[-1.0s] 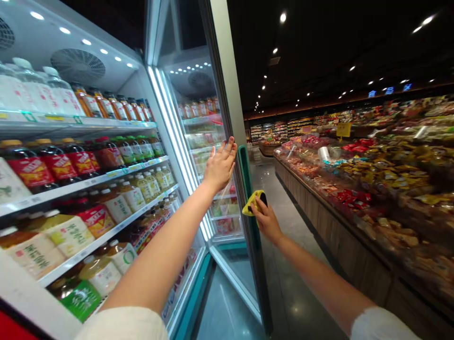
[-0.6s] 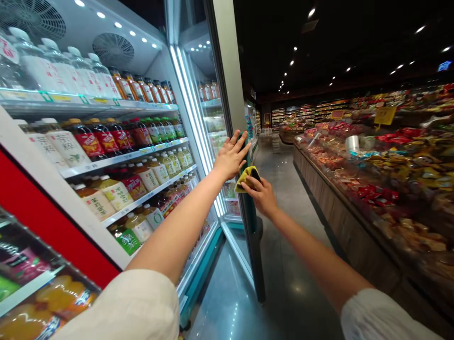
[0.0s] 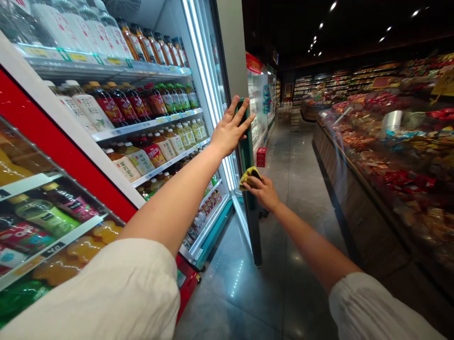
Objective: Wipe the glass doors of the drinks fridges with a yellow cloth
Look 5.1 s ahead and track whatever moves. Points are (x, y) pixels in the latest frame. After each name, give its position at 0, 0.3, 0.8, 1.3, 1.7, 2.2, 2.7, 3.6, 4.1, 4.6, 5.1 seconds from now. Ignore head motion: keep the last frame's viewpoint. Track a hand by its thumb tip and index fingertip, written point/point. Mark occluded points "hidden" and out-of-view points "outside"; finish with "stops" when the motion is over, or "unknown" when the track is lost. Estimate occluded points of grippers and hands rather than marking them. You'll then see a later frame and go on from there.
yellow cleaning cloth: (250, 178) (247, 183) (244, 146) (155, 37) (77, 5) outside (134, 71) (102, 65) (88, 86) (79, 86) outside
silver-framed glass fridge door: (231, 118) (232, 121) (219, 144) (197, 145) (192, 148) (184, 150) (178, 142) (172, 131) (166, 137) (154, 133) (154, 133)
left hand: (242, 135)/(254, 116) (240, 135)/(250, 117) (219, 143)/(221, 112) (194, 154)/(183, 126) (184, 160)/(163, 136) (165, 156)/(134, 136) (131, 113)/(113, 76) (97, 129)/(76, 100) (83, 129)/(53, 104) (79, 131)/(49, 104) (56, 116)/(25, 86)
right hand: (251, 188)/(242, 184) (249, 191)/(241, 190) (246, 158)/(238, 145) (164, 59)/(143, 35) (106, 45)/(62, 20) (95, 35)/(41, 3) (143, 89)/(120, 68) (118, 86)/(87, 62) (105, 102)/(77, 88) (95, 100)/(64, 87) outside

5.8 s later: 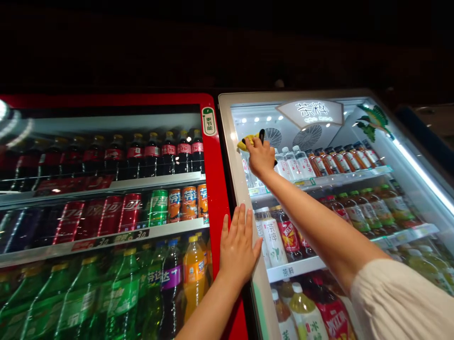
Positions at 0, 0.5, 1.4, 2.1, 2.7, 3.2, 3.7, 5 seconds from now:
yellow cleaning cloth: (250, 142) (242, 138) (261, 132) (279, 130) (313, 128) (331, 130) (333, 132) (349, 132)
left hand: (256, 236)/(251, 209) (254, 205)/(246, 183) (251, 186)/(246, 170) (276, 172)/(272, 155) (301, 160)/(294, 145) (313, 151)/(307, 139) (314, 150)/(307, 138) (349, 151)/(343, 137)
right hand: (249, 150)/(242, 141) (242, 147)/(234, 141) (262, 142)/(252, 134) (284, 141)/(272, 134) (312, 139)/(301, 129) (327, 141)/(320, 128) (330, 145)/(322, 131) (352, 144)/(340, 132)

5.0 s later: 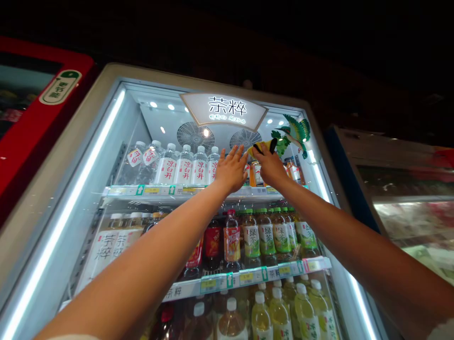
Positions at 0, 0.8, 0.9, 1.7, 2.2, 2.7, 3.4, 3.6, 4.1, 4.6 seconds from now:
yellow cleaning cloth: (262, 148) (295, 150) (289, 151) (322, 159) (327, 169) (321, 165) (298, 159) (294, 175) (284, 176) (280, 174)
left hand: (246, 170)/(249, 153) (268, 174)/(269, 157) (271, 174)/(273, 157) (285, 185)/(288, 166) (293, 190)/(294, 172) (285, 188)/(287, 171) (269, 190)/(270, 171) (262, 193)/(264, 174) (242, 197)/(245, 178) (228, 198)/(231, 178)
right hand: (262, 162)/(254, 146) (294, 161)/(286, 148) (291, 160)/(278, 151) (321, 172)/(314, 155) (333, 182)/(318, 165) (326, 178)/(309, 164) (297, 170)/(289, 159) (296, 187)/(282, 178) (286, 189)/(270, 179) (279, 189)/(264, 177)

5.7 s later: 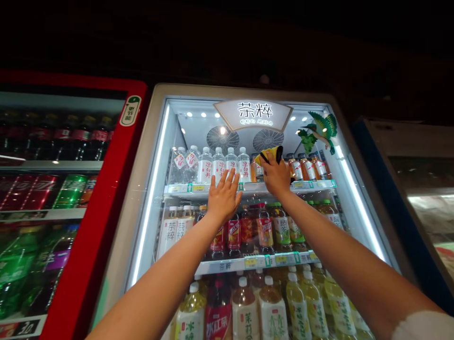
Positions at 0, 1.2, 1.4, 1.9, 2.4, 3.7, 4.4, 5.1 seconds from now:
yellow cleaning cloth: (269, 157) (237, 162) (232, 155) (213, 160) (192, 165) (148, 176) (153, 179) (170, 207)
left hand: (240, 192)/(240, 174) (210, 196)/(213, 179) (208, 197)/(211, 181) (193, 195)/(193, 176) (176, 199)/(175, 179) (150, 239)/(146, 214) (145, 265)/(143, 236) (146, 262)/(145, 233)
right hand: (267, 169)/(259, 158) (239, 166)/(232, 157) (232, 160)/(225, 149) (215, 171)/(203, 162) (194, 174)/(180, 168) (144, 187)/(135, 183) (153, 190)/(139, 188) (162, 219)/(150, 210)

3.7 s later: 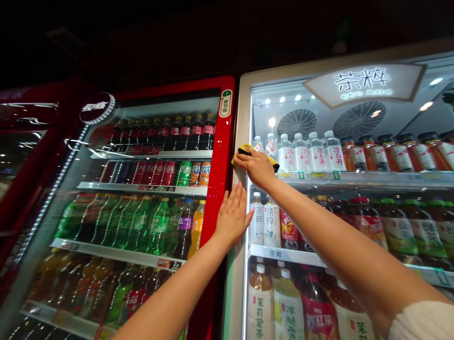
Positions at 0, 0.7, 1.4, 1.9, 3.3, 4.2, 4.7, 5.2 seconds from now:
yellow cleaning cloth: (245, 154) (249, 157) (270, 183) (282, 166) (352, 153) (423, 143) outside outside
left hand: (250, 210)/(245, 188) (251, 231)/(248, 205) (252, 228)/(251, 203) (267, 210)/(265, 186) (333, 184)/(333, 161) (381, 186)/(382, 161) (406, 187)/(417, 160) (448, 191)/outside
right hand: (243, 163)/(234, 160) (250, 167)/(238, 165) (264, 193)/(251, 184) (280, 178)/(267, 168) (357, 171)/(337, 154) (427, 165)/(398, 147) outside/(441, 146) outside

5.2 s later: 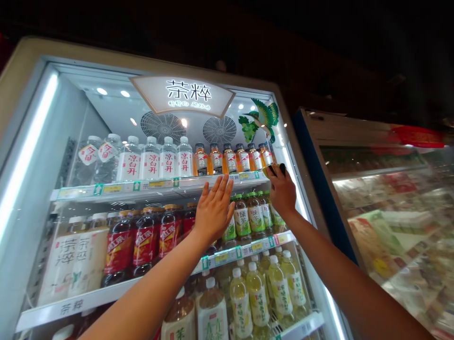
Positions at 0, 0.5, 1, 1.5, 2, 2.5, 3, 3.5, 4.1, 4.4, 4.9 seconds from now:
yellow cleaning cloth: (275, 171) (287, 173) (294, 175) (307, 192) (308, 191) (296, 186) (276, 187) (260, 197) (256, 215) (235, 209) (212, 227)
left hand: (232, 203)/(234, 179) (253, 205)/(253, 183) (268, 207)/(271, 185) (269, 206)/(272, 184) (268, 209)/(271, 188) (247, 232)/(253, 207) unknown
right hand: (273, 183)/(263, 167) (288, 184)/(278, 168) (298, 186)/(285, 172) (314, 204)/(298, 189) (312, 205)/(298, 189) (299, 201)/(287, 184) (279, 202)/(266, 185) (266, 213)/(249, 198) (261, 229)/(242, 224) (238, 225)/(221, 215) (214, 242)/(196, 236)

